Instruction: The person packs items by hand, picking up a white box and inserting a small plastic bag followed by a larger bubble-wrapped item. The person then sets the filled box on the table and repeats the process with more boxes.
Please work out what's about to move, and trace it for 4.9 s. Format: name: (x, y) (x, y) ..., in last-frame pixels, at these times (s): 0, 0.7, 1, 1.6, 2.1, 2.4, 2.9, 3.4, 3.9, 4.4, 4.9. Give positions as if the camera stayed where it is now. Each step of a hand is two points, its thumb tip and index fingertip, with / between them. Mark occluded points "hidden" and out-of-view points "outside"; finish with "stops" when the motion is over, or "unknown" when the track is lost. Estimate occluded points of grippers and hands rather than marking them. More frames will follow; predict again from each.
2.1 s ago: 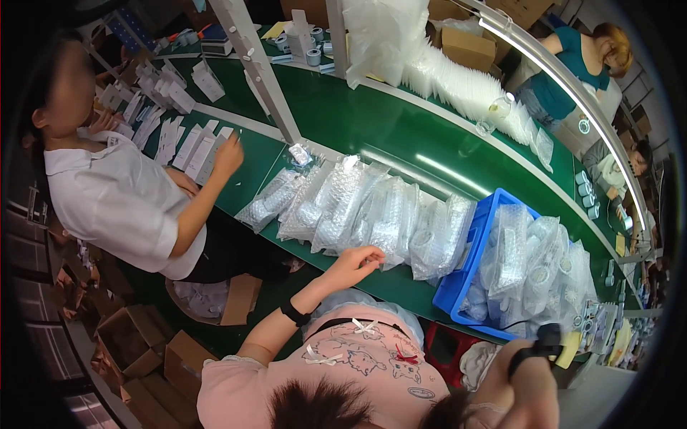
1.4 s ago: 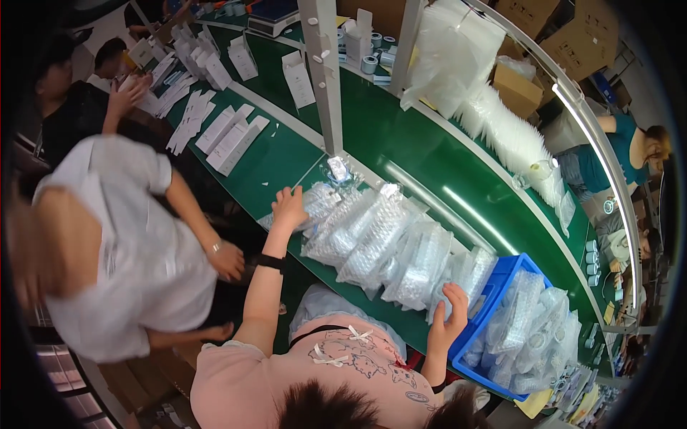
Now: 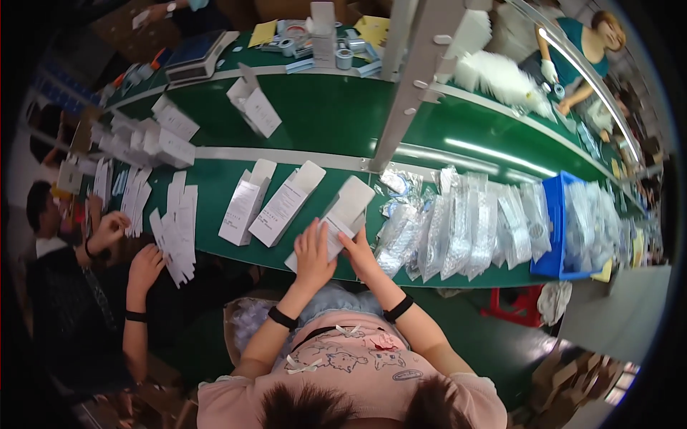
white carton box: (333, 223) (352, 224) (340, 219) (340, 196) (331, 199) (321, 195) (320, 193) (325, 192) (329, 181) (336, 90) (335, 86)
white carton box: (284, 206) (284, 206) (284, 206) (284, 206) (284, 206) (284, 206) (284, 206) (284, 206) (262, 192) (295, 223) (298, 225)
bubble-wrapped item: (395, 240) (395, 240) (395, 240) (382, 243) (370, 197) (335, 201) (340, 207) (343, 199) (343, 195) (338, 95) hidden
small plastic accessory bag: hidden hidden hidden hidden hidden hidden (401, 186) (340, 218) (345, 214) hidden hidden
left hand: (332, 254)/(319, 223) (337, 240)/(329, 193) (334, 245)/(330, 190) (340, 226)/(330, 194) (346, 226)/(320, 204) (341, 226)/(313, 202) (339, 223)/(333, 210) (336, 202)/(331, 199) (281, 206)/(270, 178) (304, 218)/(289, 186) (310, 219)/(299, 190)
right hand: (340, 236)/(352, 219) (343, 246)/(359, 218) (391, 239)/(413, 220) (387, 232)/(406, 206) (388, 198)/(426, 195) (367, 212)/(375, 194) (401, 190)/(403, 172) (347, 227)/(350, 217) (339, 222)/(359, 192) (327, 122)/(355, 104) (412, 214)/(420, 200)

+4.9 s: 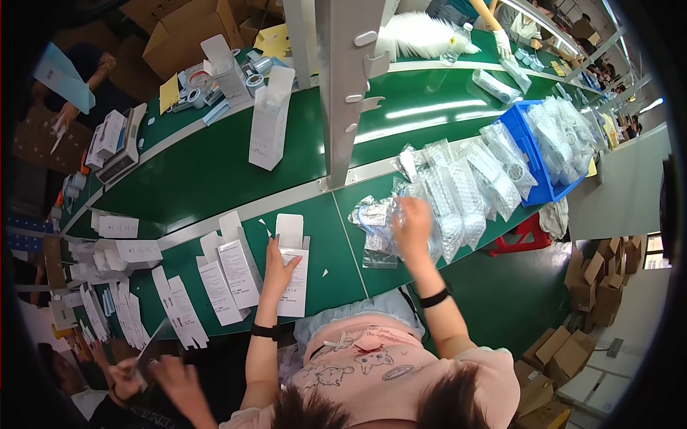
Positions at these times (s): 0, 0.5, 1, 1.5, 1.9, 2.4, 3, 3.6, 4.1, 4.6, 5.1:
white carton box: (290, 270) (322, 240) (334, 232) (314, 238) (313, 247) (308, 246) (305, 248) (308, 245) (290, 135) (189, 184) (189, 184)
white carton box: (239, 266) (239, 266) (239, 266) (239, 266) (239, 266) (239, 266) (239, 266) (239, 266) (294, 270) (307, 260) (345, 223)
bubble-wrapped item: (444, 210) (447, 208) (470, 210) (318, 231) (315, 250) (311, 241) (308, 241) (309, 242) (290, 134) (261, 158) (261, 158)
bubble-wrapped item: hidden hidden hidden hidden hidden hidden (456, 206) (456, 206) (456, 206) (465, 203) (483, 222)
small plastic accessory bag: hidden hidden hidden hidden (375, 224) (313, 272) (310, 263) (315, 261) (291, 145) (259, 170) (259, 170)
left hand: (298, 259)/(275, 235) (330, 256)/(306, 217) (344, 251)/(312, 233) (334, 254)/(296, 246) (324, 259)/(296, 244) (308, 252)/(303, 237) (297, 255)/(303, 242) (283, 255)/(272, 231) (299, 271)/(271, 249) (315, 271)/(283, 234) (349, 253)/(325, 228)
right hand: (396, 215)/(399, 198) (422, 202)/(438, 188) (477, 192)/(504, 166) (348, 232)/(348, 204) (371, 220)/(368, 205) (324, 271)/(321, 265) (317, 283)/(306, 268) (322, 273)/(319, 242) (286, 162)/(309, 123) (441, 204)/(454, 183) (482, 216)/(515, 188)

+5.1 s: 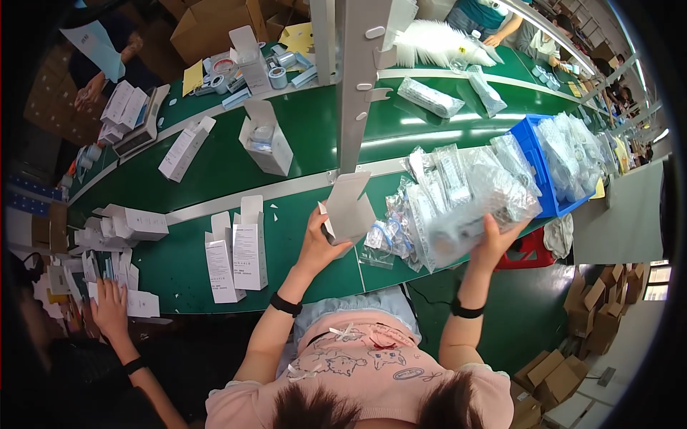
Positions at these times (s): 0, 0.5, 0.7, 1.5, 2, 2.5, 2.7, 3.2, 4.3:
white carton box: (348, 212) (324, 219) (321, 237) (320, 234) (305, 183) (269, 147) (269, 147) (269, 147) (218, 141)
white carton box: (250, 249) (250, 249) (250, 249) (250, 249) (273, 250) (291, 257) (298, 229) (301, 210) (248, 256)
bubble-wrapped item: (478, 214) (329, 221) (325, 243) (320, 236) (305, 189) (271, 149) (271, 149) (271, 149) (222, 142)
bubble-wrapped item: (430, 98) (430, 98) (430, 98) (430, 98) (430, 98) (430, 98) (337, 88) (396, 138) (292, 237)
small plastic accessory bag: hidden hidden (380, 244) (323, 244) (308, 205) (275, 161) (275, 161) (275, 161) hidden
left hand: (349, 243)/(327, 215) (344, 247)/(310, 233) (332, 259)/(299, 240) (310, 240)/(305, 235) (289, 261)/(274, 233) (292, 252)/(270, 231) (299, 237)/(271, 204) (314, 229)/(283, 206) (247, 271)/(224, 247)
right hand: (479, 212)/(513, 189) (350, 233)/(357, 211) (374, 235)/(375, 219) (330, 269)/(321, 253) (299, 220)/(312, 173) (376, 224)/(368, 216) (367, 108)/(364, 82) (428, 134)/(435, 114) (233, 163)/(240, 129)

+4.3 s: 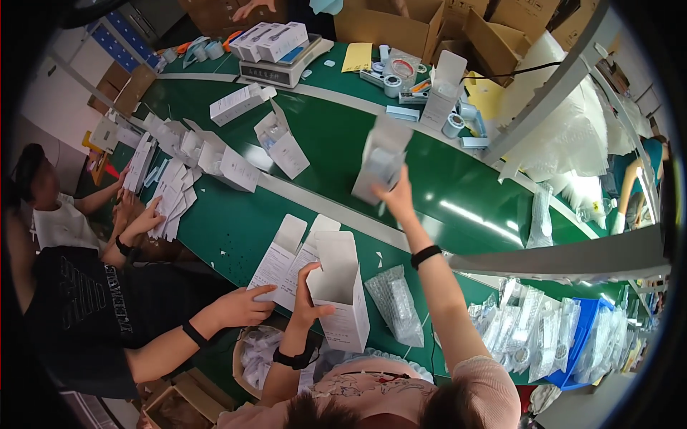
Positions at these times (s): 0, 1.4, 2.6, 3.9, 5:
white carton box: (381, 161) (265, 104) stops
white carton box: (339, 292) (398, 315) (405, 320) (408, 323) (358, 157)
white carton box: (309, 257) (309, 257) (309, 257) (309, 257) (337, 284)
bubble-wrapped item: (395, 306) (465, 325) hidden (405, 326) (364, 155)
bubble-wrapped item: (540, 218) (540, 218) (540, 218) (540, 218) (448, 160)
small plastic accessory bag: hidden hidden (408, 308) (403, 302) (370, 180)
left hand: (334, 309)/(319, 264) (404, 309)/(381, 286) (403, 292)/(399, 286) (394, 290)/(393, 281) (347, 295)/(336, 255)
right hand: (373, 184)/(399, 154) (460, 298)/(505, 292) (424, 318)/(428, 318) (395, 327)/(401, 309) (412, 175)/(433, 156)

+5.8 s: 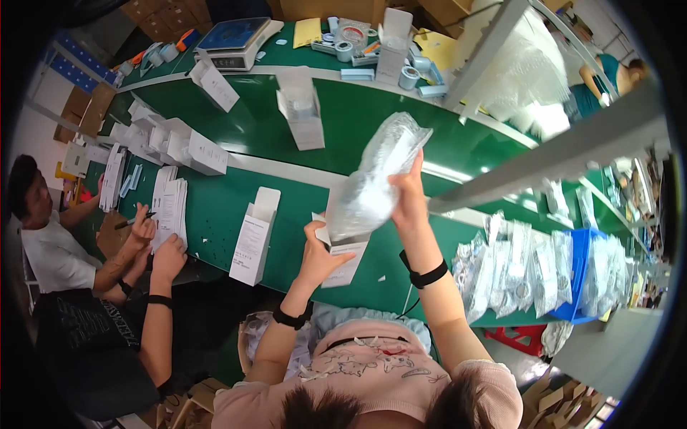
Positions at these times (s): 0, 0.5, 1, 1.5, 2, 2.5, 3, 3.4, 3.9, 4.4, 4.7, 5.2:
white carton box: (343, 247) (410, 234) (383, 242) (399, 256) (398, 256) (393, 259) (384, 259) (381, 245) (375, 141) (351, 136) stops
white carton box: (253, 239) (253, 239) (253, 239) (253, 239) (253, 239) (253, 239) (253, 239) (252, 237) (326, 261) (386, 227) (395, 220) (412, 218)
bubble-wrapped item: (376, 177) (477, 277) (421, 267) (438, 294) (430, 291) (410, 287) (387, 282) (396, 247) (390, 139) (365, 132) stops
bubble-wrapped item: (556, 198) (556, 198) (556, 198) (556, 198) (556, 198) (556, 198) (556, 198) (556, 198) (556, 198) (556, 198) (493, 151) (495, 225)
small plastic accessory bag: hidden hidden (456, 275) (460, 264) (464, 248) (399, 252) (383, 248) (375, 254) hidden hidden hidden hidden
left hand: (354, 254)/(320, 223) (400, 250)/(377, 234) (374, 258)/(349, 234) (376, 251)/(375, 236) (375, 250)/(370, 242) (370, 232)/(363, 228) (369, 232)/(363, 229) (270, 245)/(243, 213) (326, 257)/(307, 223) (378, 256)/(376, 208) (390, 248)/(385, 212) (415, 246)/(400, 224)
right hand: (392, 178)/(411, 139) (416, 253)/(430, 230) (453, 271)/(457, 259) (454, 267)/(462, 258) (463, 242)/(466, 241) (409, 242)/(413, 239) (382, 274)/(381, 256) (369, 266)/(389, 222) (361, 187)/(385, 147) (482, 159)/(499, 145) (480, 161)/(498, 135) (489, 230)/(514, 222)

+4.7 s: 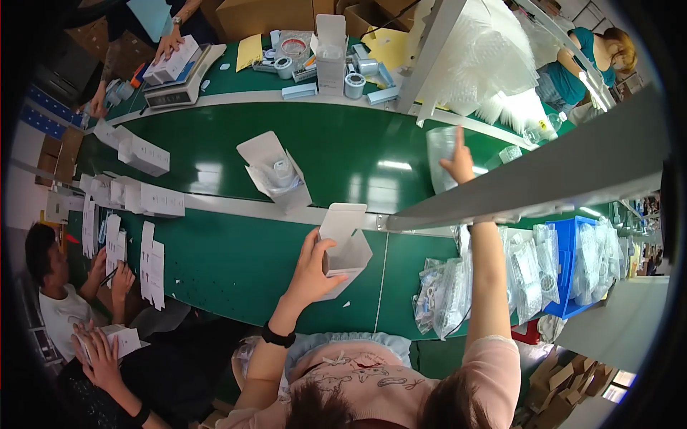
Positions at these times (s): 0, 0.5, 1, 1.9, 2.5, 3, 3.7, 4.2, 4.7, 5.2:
white carton box: (342, 251) (361, 246) (342, 268) (327, 269) (328, 271) (329, 269) (333, 269) (335, 269) (313, 163) (292, 167)
white carton box: hidden hidden hidden (246, 280) (246, 280) (246, 280) (246, 280) (246, 280) (288, 297) (324, 262)
bubble-wrapped item: (447, 161) (426, 248) (350, 280) (333, 278) (334, 273) (335, 270) (336, 268) (337, 265) (315, 161) (293, 164)
small plastic accessory bag: hidden hidden (425, 305) (331, 283) (328, 284) (333, 285) (333, 285) (339, 286) (315, 174) hidden
left hand: (344, 277)/(332, 243) (372, 272)/(349, 254) (351, 286)/(321, 276) (321, 267)/(315, 262) (323, 264)/(317, 259) (322, 262)/(317, 259) (323, 263)/(318, 259) (263, 261)/(241, 239) (294, 286)/(278, 257) (324, 285)/(306, 244)
right hand: (443, 162)/(461, 132) (445, 256)/(477, 240) (416, 273)/(420, 260) (351, 294)/(347, 288) (343, 295)/(338, 287) (347, 301)/(344, 294) (339, 302)/(341, 293) (349, 298)/(367, 253) (314, 196)/(334, 156) (436, 180)/(443, 163)

